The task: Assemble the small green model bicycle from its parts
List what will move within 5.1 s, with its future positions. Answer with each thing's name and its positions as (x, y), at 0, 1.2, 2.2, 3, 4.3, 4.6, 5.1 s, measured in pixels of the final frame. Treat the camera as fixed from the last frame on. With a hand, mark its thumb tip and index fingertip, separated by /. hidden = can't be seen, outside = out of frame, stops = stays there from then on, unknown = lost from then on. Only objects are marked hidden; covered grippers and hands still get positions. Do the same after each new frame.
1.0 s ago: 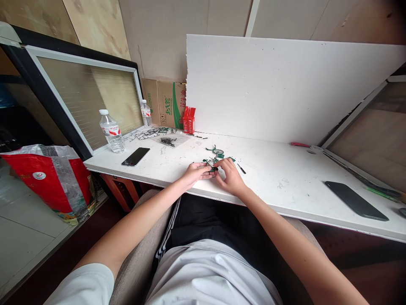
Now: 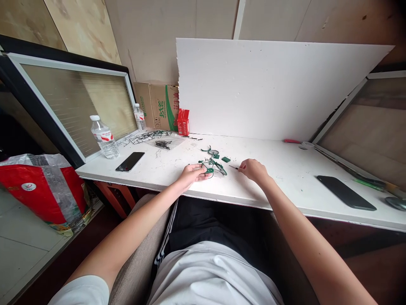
small black screwdriver: (237, 168) (219, 165) stops
right hand: (237, 168)/(240, 170) (220, 162)/(220, 164) (219, 163)/(220, 164) (219, 163)/(220, 165) (219, 166)/(219, 167) stops

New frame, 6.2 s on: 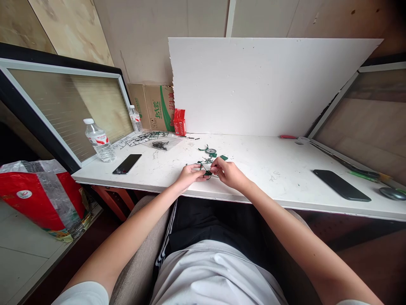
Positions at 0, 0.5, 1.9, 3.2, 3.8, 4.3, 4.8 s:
green model bicycle frame: (207, 169) (206, 168) (198, 160) (198, 161) stops
left hand: (207, 170)/(203, 166) (208, 170)/(204, 166) (202, 166)/(196, 166) (201, 170)/(197, 168) stops

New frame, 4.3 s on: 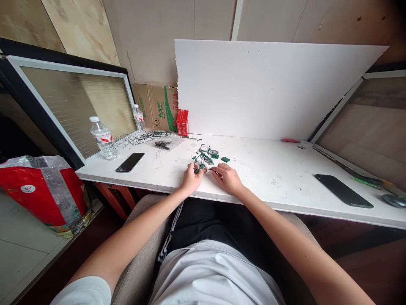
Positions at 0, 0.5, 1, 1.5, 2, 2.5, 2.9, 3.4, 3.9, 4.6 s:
left hand: (201, 170)/(198, 169) (202, 170)/(199, 170) (203, 168)/(202, 171) (205, 168)/(203, 171) (204, 174)/(201, 173) (203, 176)/(202, 173) (205, 178)/(203, 173) stops

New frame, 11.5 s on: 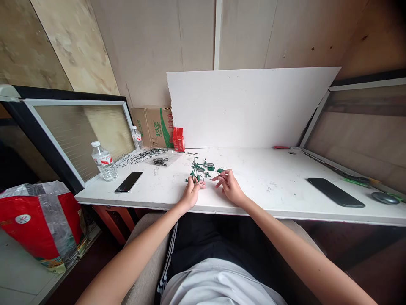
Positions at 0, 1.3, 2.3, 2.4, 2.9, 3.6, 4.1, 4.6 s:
green model bicycle frame: (197, 172) (202, 178) stops
small black screwdriver: (222, 176) (213, 183) (212, 184) (212, 183) (212, 183) (211, 187) (212, 188) (213, 179)
left hand: (200, 182)/(198, 183) (205, 187)/(204, 179) (206, 188)/(205, 182) (205, 186)/(204, 181) (205, 186)/(202, 180) (206, 187)/(204, 184) (206, 188)/(203, 185) (205, 183)/(202, 181)
right hand: (220, 177)/(222, 178) (211, 182)/(209, 186) (210, 182)/(210, 188) (211, 182)/(211, 188) (212, 182)/(211, 186) (208, 188)/(207, 190) (207, 189)/(205, 192) (216, 178)/(213, 178)

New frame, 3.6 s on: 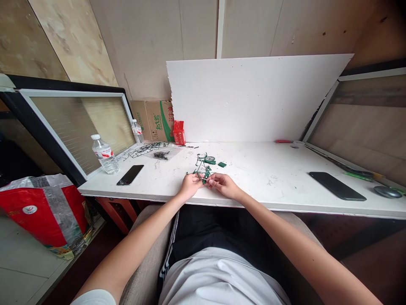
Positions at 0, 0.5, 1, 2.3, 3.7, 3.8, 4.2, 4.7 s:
small black screwdriver: (213, 180) (213, 181) (214, 172) (213, 173) stops
right hand: (209, 181)/(208, 183) (208, 182)/(206, 184) (217, 171)/(215, 172) (215, 173)/(212, 173) (215, 173)/(212, 178) (215, 174)/(212, 175) (214, 177)/(214, 178) (214, 178)/(213, 179)

